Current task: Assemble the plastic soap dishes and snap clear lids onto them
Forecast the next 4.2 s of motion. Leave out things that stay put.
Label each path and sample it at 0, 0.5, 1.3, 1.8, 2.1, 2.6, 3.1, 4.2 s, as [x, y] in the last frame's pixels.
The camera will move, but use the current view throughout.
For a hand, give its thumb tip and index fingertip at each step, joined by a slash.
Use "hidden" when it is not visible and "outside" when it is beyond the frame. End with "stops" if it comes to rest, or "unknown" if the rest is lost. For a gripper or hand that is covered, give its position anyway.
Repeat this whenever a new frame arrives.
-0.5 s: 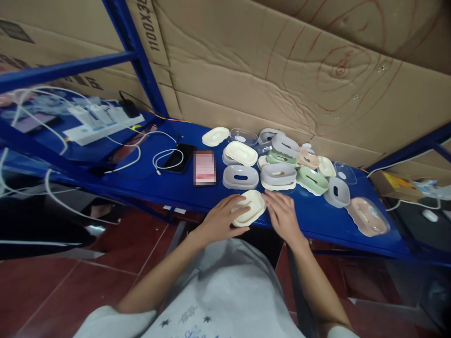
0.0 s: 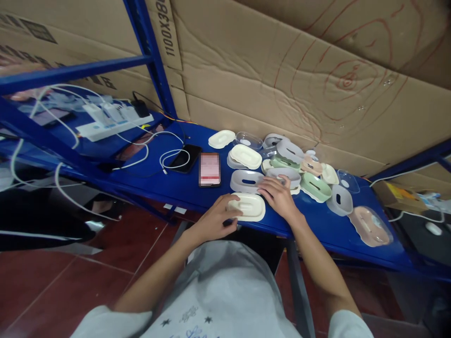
grey slotted soap dish tray: [247, 181] [247, 201] [247, 203] [245, 204] [245, 204] [246, 205] [245, 204] [242, 204]
clear plastic lid: hidden hidden [279, 186] [275, 189] [278, 188] [254, 201] [247, 203] [244, 202]
left hand: [235, 219]/[243, 217] [240, 216]/[248, 208] [240, 216]/[247, 210] [242, 218]/[247, 198] [243, 218]/[247, 197] [243, 217]/[249, 201] [241, 218]/[242, 199] [239, 219]/[239, 191]
right hand: [260, 190]/[256, 188] [256, 219]/[251, 211] [285, 192]/[282, 192] [279, 198]/[285, 198] [284, 197]/[294, 182] [273, 206]/[284, 187] [257, 217]/[256, 201] [250, 216]/[240, 204]

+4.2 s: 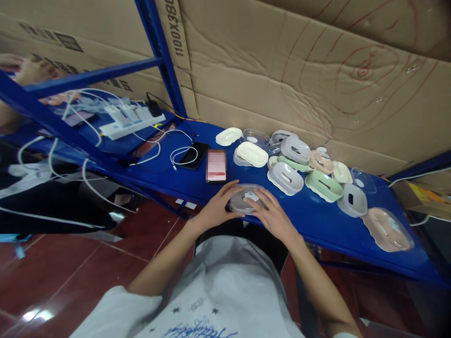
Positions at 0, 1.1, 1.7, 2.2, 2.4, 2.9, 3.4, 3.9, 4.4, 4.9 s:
grey slotted soap dish tray: [246, 200] [249, 198] [253, 196] [291, 193] [402, 199] [404, 221] [409, 221] stops
clear plastic lid: [247, 198] [250, 197] [254, 194] [292, 192] [403, 197] [405, 219] [410, 220] stops
cream soap dish base: hidden hidden hidden hidden hidden hidden [281, 183] [257, 201] [252, 200] [253, 203]
grey slotted soap dish tray: [352, 200] [352, 200] [352, 200] [352, 200] [352, 200] [352, 200] [352, 200] [352, 200] [353, 196] [275, 195]
left hand: [244, 215]/[244, 188] [217, 183]/[211, 172] [247, 207]/[252, 193] [245, 210]/[249, 188] [244, 207]/[250, 192] [245, 207]/[249, 199] [245, 207]/[249, 198] [246, 210]/[251, 202] [246, 212]/[245, 206] [245, 211]/[249, 188]
right hand: [254, 213]/[245, 201] [258, 211]/[252, 195] [283, 201]/[284, 185] [294, 211]/[305, 191] [381, 213]/[422, 203] [411, 224]/[413, 221] [287, 192]/[287, 180] [283, 197]/[278, 188] [341, 201]/[347, 198] [282, 217]/[278, 202]

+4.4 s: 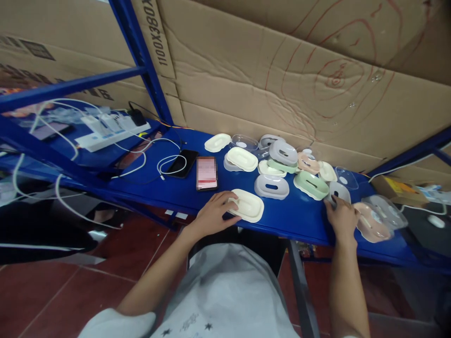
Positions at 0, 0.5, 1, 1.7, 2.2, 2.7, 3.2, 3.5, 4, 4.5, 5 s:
grey slotted soap dish tray: [339, 193] [266, 198] [247, 203] stops
clear plastic lid: hidden hidden hidden [264, 150] [270, 150] [270, 150] [268, 153] [258, 201] [247, 202] stops
grey slotted soap dish tray: [283, 153] [283, 153] [283, 153] [291, 151] [297, 155] [295, 156] [283, 158] stops
left hand: [239, 217]/[238, 212] [238, 216]/[241, 193] [238, 215]/[241, 205] [238, 214]/[243, 207] [238, 213]/[242, 207] [238, 214]/[243, 207] [239, 214]/[242, 206] [239, 215]/[240, 190] [238, 213]/[242, 192] stops
right hand: [329, 199]/[335, 196] [275, 219]/[270, 205] [255, 223]/[247, 210] [264, 157]/[263, 149] [268, 156]/[267, 147] [264, 159]/[265, 151] [281, 150]/[277, 149] [272, 194]/[270, 194] [259, 221]/[257, 202] [257, 217]/[256, 198] [252, 221]/[254, 199]

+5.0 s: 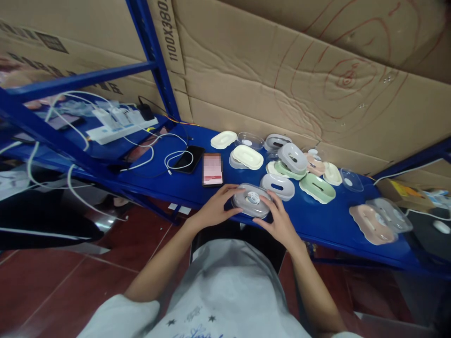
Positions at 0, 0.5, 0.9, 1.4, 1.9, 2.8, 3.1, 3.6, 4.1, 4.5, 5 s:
grey slotted soap dish tray: [252, 201] [271, 203] [360, 192] [340, 194] stops
clear plastic lid: [252, 199] [272, 202] [360, 191] [340, 192] stops
green slotted soap dish tray: [317, 188] [317, 188] [317, 188] [317, 188] [315, 187] [305, 187] [295, 195] [283, 199] [250, 198] [248, 200] [245, 198]
cream soap dish base: [248, 157] [248, 157] [248, 157] [248, 157] [248, 157] [248, 157] [250, 157] [249, 205] [247, 210] hidden hidden
clear plastic lid: [250, 141] [250, 141] [250, 141] [250, 141] [250, 141] [250, 141] [250, 141] [250, 141] [250, 141] [250, 142] [258, 159]
left hand: [243, 210]/[246, 191] [243, 212]/[247, 187] [243, 208]/[248, 195] [248, 206]/[255, 193] [263, 207]/[272, 195] [251, 189]/[261, 182] [249, 164]/[251, 163] [250, 222]/[255, 217] [242, 219]/[248, 202] [240, 213]/[245, 205] [241, 213]/[239, 191]
right hand: [256, 218]/[259, 197] [278, 220]/[286, 200] [347, 195]/[371, 190] [332, 198]/[348, 193] [307, 197]/[308, 192] [292, 204]/[291, 196] [282, 209]/[281, 200] [273, 215]/[272, 207] [246, 220]/[241, 209] [257, 154]/[253, 152] [277, 161]/[268, 159]

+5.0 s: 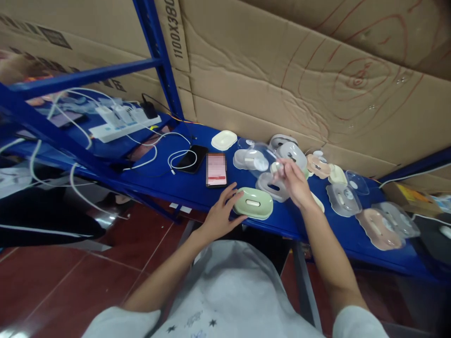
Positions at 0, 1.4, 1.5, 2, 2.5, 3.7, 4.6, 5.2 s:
grey slotted soap dish tray: [273, 188] [273, 188] [273, 188] [273, 188] [277, 185] [258, 194] [254, 190] [254, 190]
green slotted soap dish tray: [254, 203] [259, 207] [275, 203] [346, 219] stops
clear plastic lid: [264, 161] [262, 206] [278, 201] [349, 217] [346, 215] stops
cream soap dish base: [318, 203] [318, 203] [318, 203] [318, 203] [318, 203] [260, 206] hidden hidden
grey slotted soap dish tray: [293, 156] [293, 156] [293, 156] [293, 156] [293, 156] [293, 156] [293, 156] [312, 156]
left hand: [245, 215]/[244, 193] [246, 220]/[245, 192] [246, 219]/[245, 192] [247, 214]/[252, 206] [273, 205]/[280, 194] [251, 207]/[257, 199] [248, 203]/[253, 198] [248, 203]/[253, 198]
right hand: [284, 163]/[274, 161] [262, 224]/[258, 209] [278, 221]/[282, 206] [342, 229]/[360, 220] [318, 222]/[323, 209] [265, 211]/[258, 201] [270, 152]/[273, 151] [280, 144]/[280, 140]

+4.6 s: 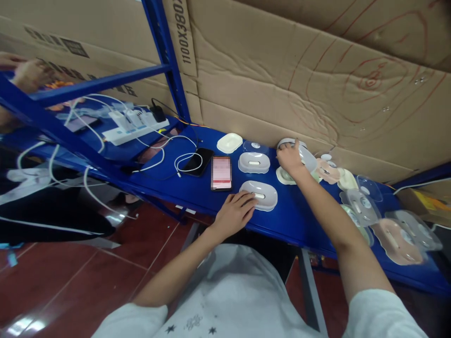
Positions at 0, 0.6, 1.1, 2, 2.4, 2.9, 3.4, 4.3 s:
grey slotted soap dish tray: [259, 195] [259, 196] [259, 197] [261, 198] [262, 200] [307, 201] [316, 204] [316, 204]
clear plastic lid: [289, 150] [293, 149] [278, 185] [261, 196] [263, 198] [307, 199] [317, 202] [317, 202]
grey slotted soap dish tray: [254, 162] [254, 162] [254, 162] [254, 162] [254, 162] [254, 162] [259, 175] [282, 197]
cream soap dish base: hidden hidden hidden hidden hidden hidden [259, 182] [262, 206]
grey slotted soap dish tray: [307, 158] [320, 161] [313, 173] stops
left hand: [253, 208]/[258, 203] [253, 208]/[258, 203] [255, 210]/[253, 203] [252, 207]/[250, 187] [253, 207]/[252, 189] [256, 191]/[261, 178] [260, 181]/[262, 177] [252, 215]/[258, 208]
right hand: [276, 155]/[279, 154] [286, 147]/[286, 143] [287, 178]/[279, 169] [270, 214]/[264, 196] [270, 215]/[264, 197] [304, 210]/[302, 192] [266, 187]/[265, 172] [284, 212]/[284, 203]

